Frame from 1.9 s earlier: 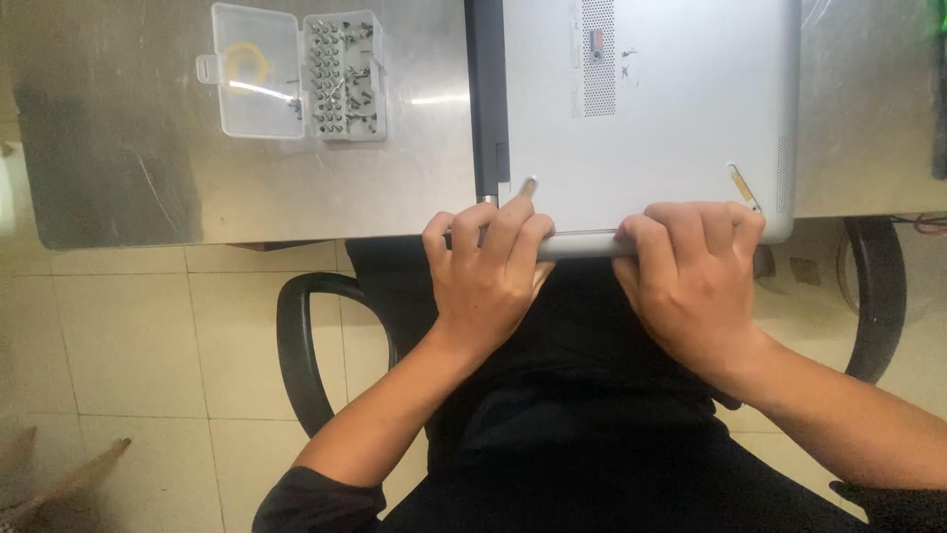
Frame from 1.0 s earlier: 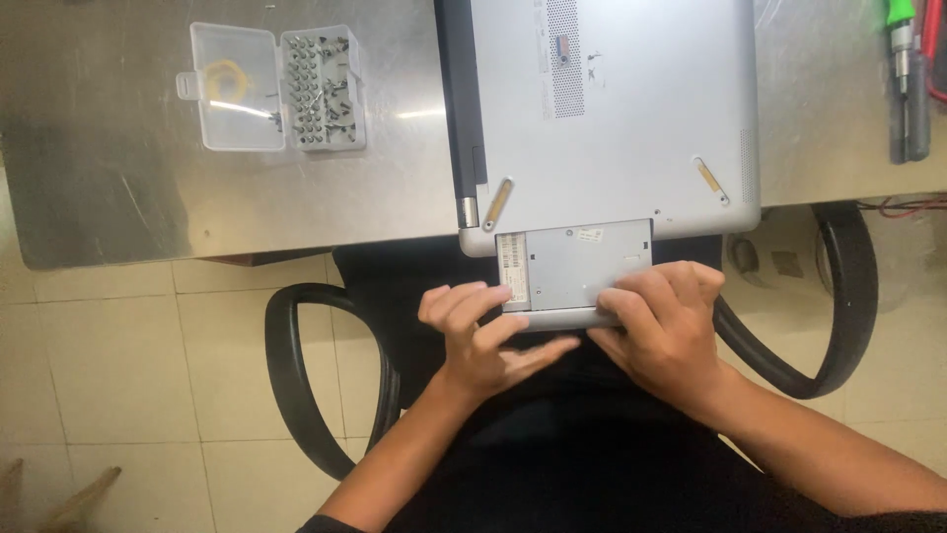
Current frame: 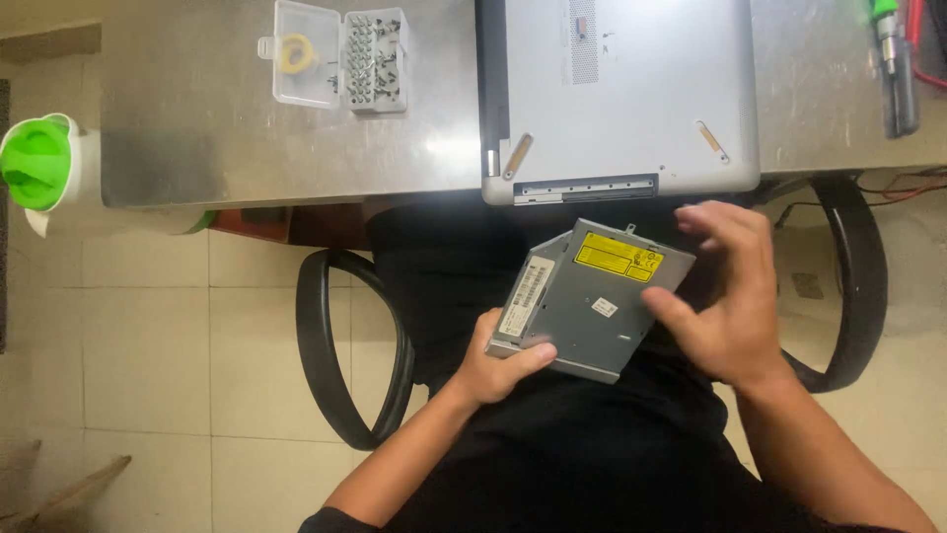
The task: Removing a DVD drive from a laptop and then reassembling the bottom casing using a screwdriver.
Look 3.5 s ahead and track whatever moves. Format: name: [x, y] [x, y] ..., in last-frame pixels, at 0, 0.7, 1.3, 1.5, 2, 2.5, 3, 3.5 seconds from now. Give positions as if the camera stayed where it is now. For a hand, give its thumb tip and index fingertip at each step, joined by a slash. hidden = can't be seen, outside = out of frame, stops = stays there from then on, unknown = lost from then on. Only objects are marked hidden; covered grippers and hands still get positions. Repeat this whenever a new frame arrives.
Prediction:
DVD drive with yellow label: [589, 301] [621, 248] [645, 288] [632, 260] [612, 249] [639, 267] [641, 239] [643, 236]
left hand: [552, 349]/[545, 341] [558, 280]/[543, 266] [558, 292]/[565, 298] [572, 308]/[512, 237] [526, 247]/[490, 191] [527, 248]/[559, 245] [563, 277]/[587, 265] [552, 274]/[580, 264]
right hand: [645, 290]/[688, 217] [699, 244]/[724, 223] [717, 260]/[733, 212] [705, 249]/[700, 245] [731, 280]/[726, 165] [686, 226]/[685, 223] [708, 208]/[720, 257] [713, 209]/[713, 249]

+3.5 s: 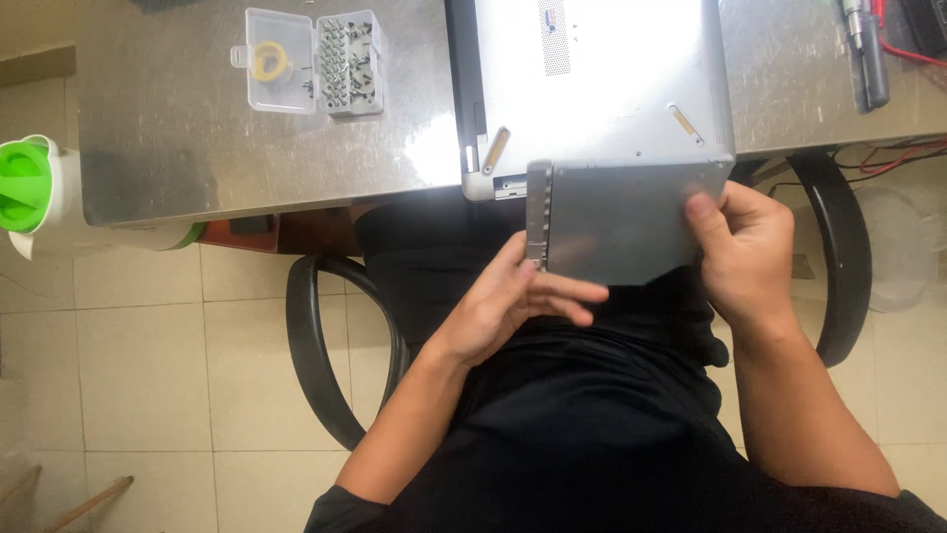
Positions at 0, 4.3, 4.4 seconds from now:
DVD drive with yellow label: [624, 221] outside outside
clear plastic box of screwdriver bits: [314, 62] [196, 2] outside
left hand: [534, 264]/[563, 253] [214, 63]/outside [224, 55]/outside

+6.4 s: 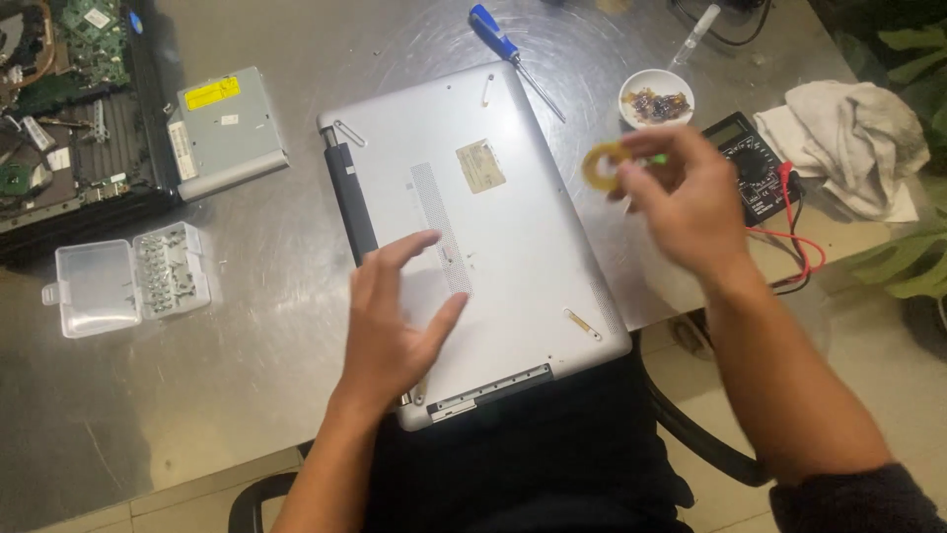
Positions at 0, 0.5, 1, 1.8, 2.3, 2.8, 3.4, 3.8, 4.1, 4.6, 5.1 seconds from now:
silver HP laptop: [476, 244] [476, 244] [476, 244] [463, 270] [479, 327] [575, 218] [439, 281] [449, 261] [451, 256] [444, 253] [436, 265]
small yellow spool: [604, 166] [716, 79] hidden hidden [688, 152] stops
left hand: [462, 297]/[432, 236] [382, 382]/[340, 337] [396, 452]/[373, 424] [384, 471]/[354, 422] outside/[359, 504] [466, 491]/[392, 382] [331, 501]/[323, 354] [372, 428]/[378, 343] [380, 404]/[384, 355] [309, 468]/[286, 466] [346, 430]/[269, 421]
right hand: [622, 167]/[622, 141] [732, 69]/[729, 62] [643, 177]/[642, 121] [638, 327]/[633, 301] [579, 351]/[562, 320] [657, 264]/[667, 145] [613, 326]/[491, 342] [559, 322]/[460, 360] [529, 337]/[458, 357] [492, 380]/[469, 372] [444, 386]/[424, 393]

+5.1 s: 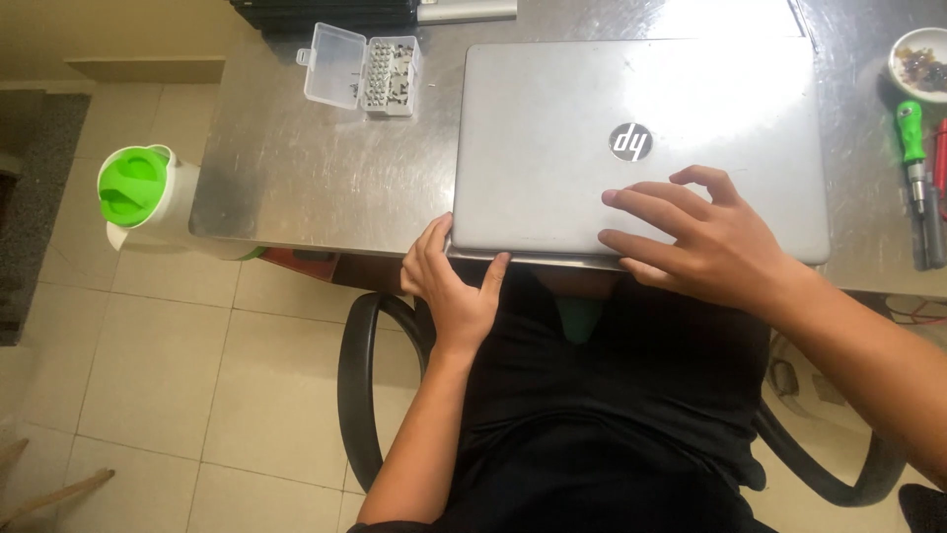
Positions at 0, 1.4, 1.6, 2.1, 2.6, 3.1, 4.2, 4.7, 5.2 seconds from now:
silver HP laptop: [638, 148] [690, 133] [695, 99] [717, 121] [730, 131] [729, 181] [776, 176] [742, 198] [742, 197]
left hand: [507, 256]/[448, 222] [568, 255]/[497, 224] [607, 222]/[481, 160] [720, 176]/[645, 36] [761, 210]/[689, 2] [334, 111]/[455, 73] [350, 136]/[496, 106] [346, 172]/[479, 135] [364, 183]/[474, 71]
right hand: [621, 245]/[608, 237] [636, 229]/[618, 180] [753, 179]/[694, 142] [860, 176]/[849, 142] [857, 267]/[886, 162] [940, 284]/outside [886, 282]/outside outside/[923, 222] [882, 270]/[836, 180]

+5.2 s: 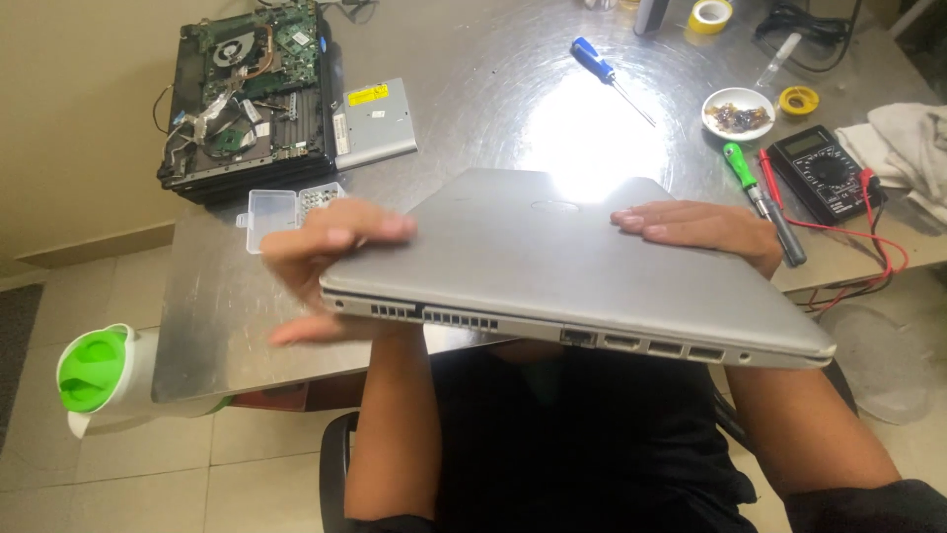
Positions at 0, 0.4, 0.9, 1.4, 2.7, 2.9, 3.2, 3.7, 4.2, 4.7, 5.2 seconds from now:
silver HP laptop: [570, 269] [615, 193] [724, 210] [594, 223] [569, 227] stops
green-handled screwdriver: [747, 181] [747, 181] [747, 181] [747, 181] [747, 181] [747, 181] [747, 181] [747, 181] [747, 181] [764, 170] [748, 168]
gray pen-shaped tool: [786, 234] [786, 234] [786, 234] [786, 234] [786, 234] [786, 234] [786, 234] [786, 234] [794, 216] [801, 198] [806, 209]
left hand: [278, 333]/[348, 231] [394, 159]/[401, 144] [586, 18]/[531, 88] [595, 112]/[540, 149] [573, 134]/[527, 162] [572, 139]/[527, 160] [568, 126]/[533, 152] [564, 131]/[543, 146] [564, 136]/[546, 147] stops
right hand: [703, 291]/[648, 234] [684, 256]/[697, 224] [782, 279]/[834, 216] [656, 303]/[645, 300] [672, 307]/[627, 316] [681, 305]/[631, 307] [680, 316]/[642, 316] [810, 190]/[833, 156] [761, 194]/[787, 201] [788, 210]/[816, 212] [745, 188]/[762, 177]

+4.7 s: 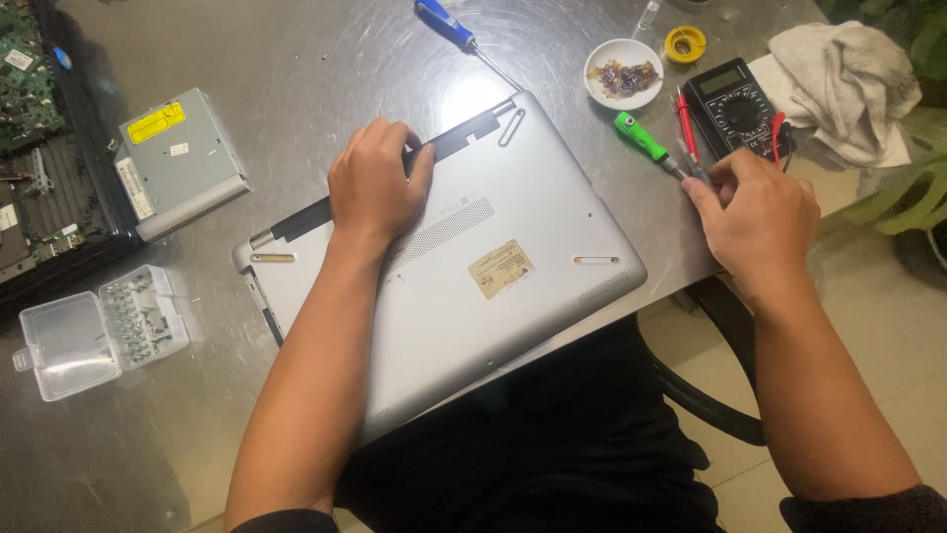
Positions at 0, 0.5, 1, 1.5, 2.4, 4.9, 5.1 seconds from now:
silver HP laptop: [450, 259] [450, 259] [451, 269] [450, 272] [435, 314] [417, 222] [425, 232]
green-handled screwdriver: [657, 151] [640, 149] [648, 189] [703, 279] [590, 170] hidden [648, 221]
gray pen-shaped tool: [698, 172] [706, 185] [713, 199] stops
left hand: [428, 151]/[411, 158] [427, 150]/[413, 158] [437, 167]/[436, 176] [357, 345]/[343, 304] [426, 488]/[412, 469] [561, 318]/[535, 277] [555, 321]/[540, 281]
right hand: [686, 183]/[714, 180] [640, 163]/[656, 147] [654, 190]/[632, 193] [688, 267]/[695, 258] [585, 159]/[588, 147] unknown

